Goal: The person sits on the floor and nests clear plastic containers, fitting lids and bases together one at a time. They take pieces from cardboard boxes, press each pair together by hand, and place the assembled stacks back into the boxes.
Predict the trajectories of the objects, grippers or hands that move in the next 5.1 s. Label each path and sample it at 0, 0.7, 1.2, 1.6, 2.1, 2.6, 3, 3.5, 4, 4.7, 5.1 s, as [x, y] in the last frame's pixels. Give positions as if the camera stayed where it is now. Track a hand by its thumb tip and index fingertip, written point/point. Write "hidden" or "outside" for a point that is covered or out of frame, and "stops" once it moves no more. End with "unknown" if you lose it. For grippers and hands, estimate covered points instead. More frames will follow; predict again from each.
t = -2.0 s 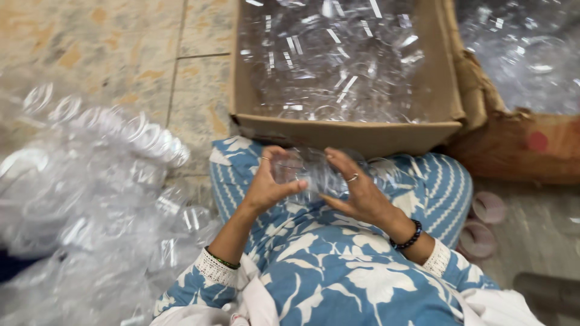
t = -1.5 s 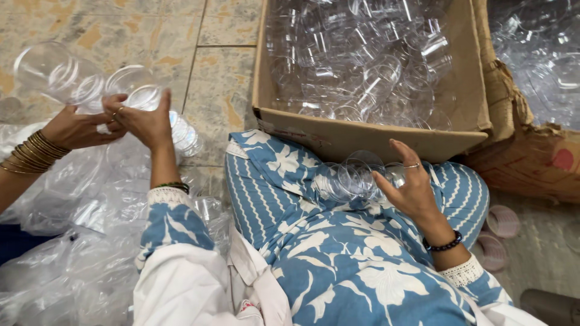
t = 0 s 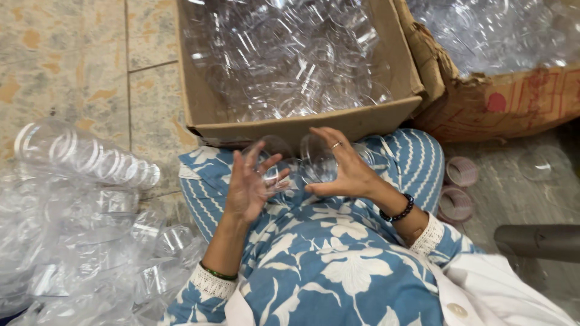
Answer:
clear plastic container base: [270, 168] [302, 175] [300, 173] [293, 167] [302, 169] [302, 174] [302, 174] [303, 175] [301, 176] [283, 166] [208, 149]
clear round plastic lid: [317, 161] [319, 155] [316, 165] [318, 152] [326, 168] [322, 173] [321, 173] [321, 174] [320, 175] [287, 159] [212, 139]
left hand: [237, 155]/[266, 145] [265, 150]/[299, 143] [271, 151]/[302, 145] [260, 147]/[297, 142] [273, 152]/[294, 140] [278, 157]/[294, 144] [279, 159]/[291, 142] [283, 160]/[294, 144] [278, 157]/[296, 147] [275, 175]/[265, 147] [194, 173]/[192, 167]
right hand: [313, 193]/[316, 133] [347, 139]/[339, 130] [316, 188]/[319, 136] [319, 200]/[326, 143] [321, 204]/[324, 136] [319, 207]/[317, 143] [321, 211]/[320, 145] [322, 210]/[323, 143] [320, 214]/[318, 149] [304, 181]/[306, 130] [284, 176]/[284, 135]

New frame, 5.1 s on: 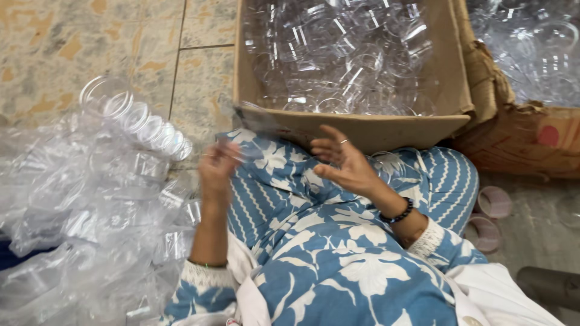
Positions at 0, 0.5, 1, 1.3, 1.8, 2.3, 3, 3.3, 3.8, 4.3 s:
clear plastic container base: [246, 131] [217, 148] [193, 162] stops
clear round plastic lid: [252, 122] [220, 142] [193, 158] stops
clear plastic container base: hidden hidden hidden hidden hidden [372, 57] [353, 155] [351, 176] [350, 182] [342, 184]
clear round plastic lid: hidden hidden hidden hidden hidden hidden [377, 159] [373, 180] [373, 186] [364, 188]
left hand: [229, 151]/[227, 145] [208, 152]/[225, 158] [208, 155]/[186, 153] [299, 133]/[295, 122] [370, 91]/[342, 61] [388, 83]/[353, 16] [358, 187]/[353, 124] [353, 211]/[352, 145] [351, 216]/[354, 149] [343, 215]/[346, 151]
right hand: [317, 169]/[322, 130] [376, 155]/[382, 140] [307, 192]/[310, 157] [364, 189]/[378, 153] [412, 192]/[437, 173] [412, 192]/[441, 168] [357, 194]/[378, 128] [361, 212]/[375, 149] [363, 220]/[370, 156] [355, 220]/[358, 158]

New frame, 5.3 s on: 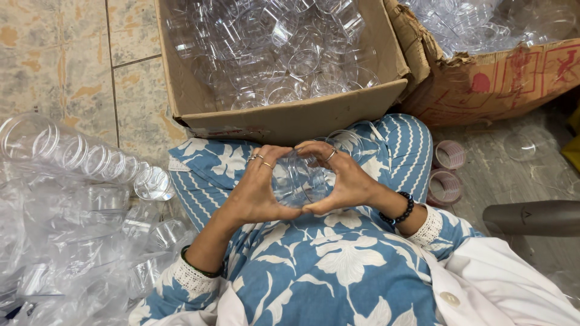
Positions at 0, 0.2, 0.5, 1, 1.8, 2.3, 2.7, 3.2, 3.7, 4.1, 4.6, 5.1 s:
clear plastic container base: [289, 179] [285, 180] [288, 175] [288, 174] [310, 83] [313, 81] [311, 81] [307, 89] [287, 136] [261, 165] [259, 165] [250, 156]
clear round plastic lid: [312, 177] [308, 179] [310, 174] [310, 172] [326, 82] [328, 79] [328, 80] [324, 88] [304, 137] [269, 158] [266, 159] [252, 149]
left hand: [298, 211]/[286, 148] [295, 211]/[284, 150] [296, 208]/[285, 144] [297, 206]/[289, 142] [323, 120]/[313, 53] [329, 120]/[321, 55] [319, 119]/[313, 54] [319, 123]/[303, 53] [287, 166]/[293, 120] [269, 197]/[249, 139] [263, 184]/[247, 146] [270, 176]/[233, 136]
right hand: [308, 209]/[300, 153] [305, 212]/[295, 156] [310, 210]/[296, 155] [308, 205]/[295, 146] [316, 112]/[323, 58] [315, 108]/[326, 58] [313, 115]/[325, 53] [312, 119]/[312, 57] [307, 173]/[284, 111] [264, 176]/[259, 137] [259, 178]/[257, 141] [268, 154]/[261, 148]

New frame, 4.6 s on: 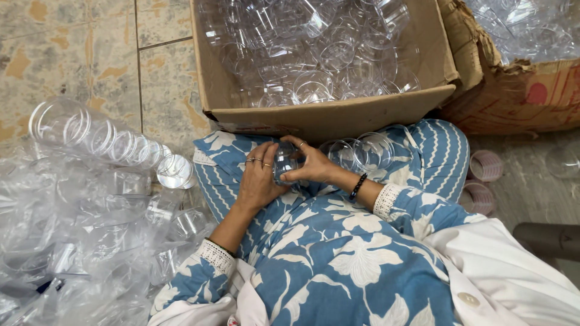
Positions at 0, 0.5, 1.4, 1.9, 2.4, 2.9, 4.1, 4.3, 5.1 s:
clear plastic container base: [285, 165] [277, 156] [162, 176] stops
clear round plastic lid: [293, 159] [280, 150] [156, 176] stops
clear plastic container base: hidden hidden hidden hidden hidden [364, 89] [334, 175] [334, 179] [325, 178]
clear round plastic lid: hidden hidden hidden hidden hidden [431, 118] [361, 176] [360, 182] [346, 182]
left hand: [286, 183]/[274, 144] [295, 177]/[261, 134] [154, 163]/[181, 165] [188, 144]/[176, 140] [373, 101]/[390, 83] [348, 130]/[335, 61] [341, 211]/[337, 136] [341, 209]/[339, 138] [329, 196]/[326, 138]
right hand: [284, 178]/[283, 138] [294, 154]/[286, 146] [379, 138]/[383, 124] [362, 162]/[363, 142] [414, 185]/[430, 161] [402, 149]/[431, 99] [347, 217]/[349, 151] [351, 219]/[350, 159] [337, 219]/[337, 151]

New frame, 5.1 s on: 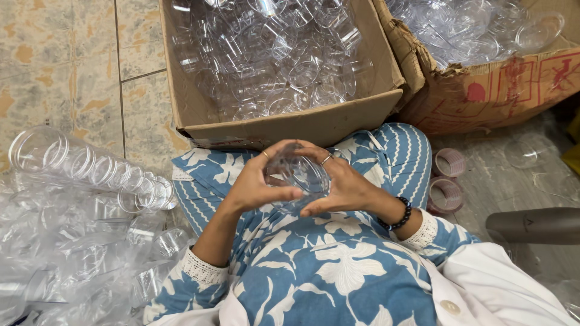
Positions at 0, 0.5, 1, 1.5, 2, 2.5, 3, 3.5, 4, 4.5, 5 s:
clear plastic container base: [287, 177] [287, 169] [269, 179] [126, 195] [138, 189] [132, 187] stops
clear round plastic lid: [306, 178] [303, 176] [290, 179] [119, 192] [134, 187] [128, 184] stops
clear plastic container base: hidden hidden hidden hidden hidden hidden [278, 99] [278, 118] [269, 146] [278, 149] [279, 141]
clear round plastic lid: hidden hidden hidden [304, 168] [310, 166] [318, 172] [375, 152] [309, 118] [332, 128] [306, 147] [307, 140]
left hand: [294, 194]/[291, 143] [301, 182]/[274, 137] [280, 190]/[265, 161] [142, 181]/[109, 203] [163, 184]/[123, 209] [242, 100]/[228, 85] [276, 90]/[271, 87] [281, 121]/[265, 94] [261, 159]/[261, 110] [289, 172]/[278, 120] [289, 159]/[279, 114]
right hand: [306, 216]/[300, 153] [306, 202]/[304, 155] [293, 209]/[281, 164] [307, 169]/[307, 129] [312, 174]/[318, 151] [318, 181]/[317, 154] [391, 164]/[369, 139] [297, 149]/[311, 84] [323, 161]/[339, 83] [304, 189]/[298, 113] [305, 180]/[299, 108]

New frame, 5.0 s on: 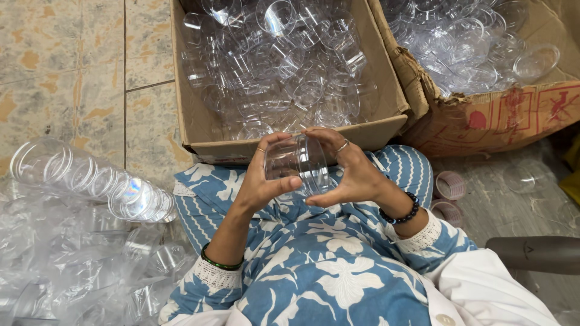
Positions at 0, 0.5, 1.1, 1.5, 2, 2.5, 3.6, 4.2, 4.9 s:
clear plastic container base: [286, 164] [281, 163] [283, 131] [282, 126] [282, 123] [276, 128] [127, 195] [115, 191] [115, 191]
clear round plastic lid: [314, 164] [304, 163] [298, 129] [296, 125] [294, 121] [278, 121] [116, 191] [108, 189] [108, 189]
clear round plastic lid: hidden hidden hidden hidden hidden [326, 193] [320, 188] [397, 192] [386, 145]
left hand: [296, 183]/[286, 136] [288, 174]/[279, 134] [298, 165]/[284, 103] [300, 156]/[285, 100] [304, 151]/[278, 95] [292, 155]/[245, 100] [184, 171]/[122, 179] [321, 124]/[316, 118] [291, 88]/[300, 72]
right hand: [311, 204]/[308, 133] [302, 198]/[295, 131] [295, 156]/[296, 100] [293, 151]/[293, 93] [293, 148]/[292, 87] [299, 119]/[290, 111] [314, 219]/[312, 181] [394, 185]/[403, 168] [368, 166]/[399, 112]

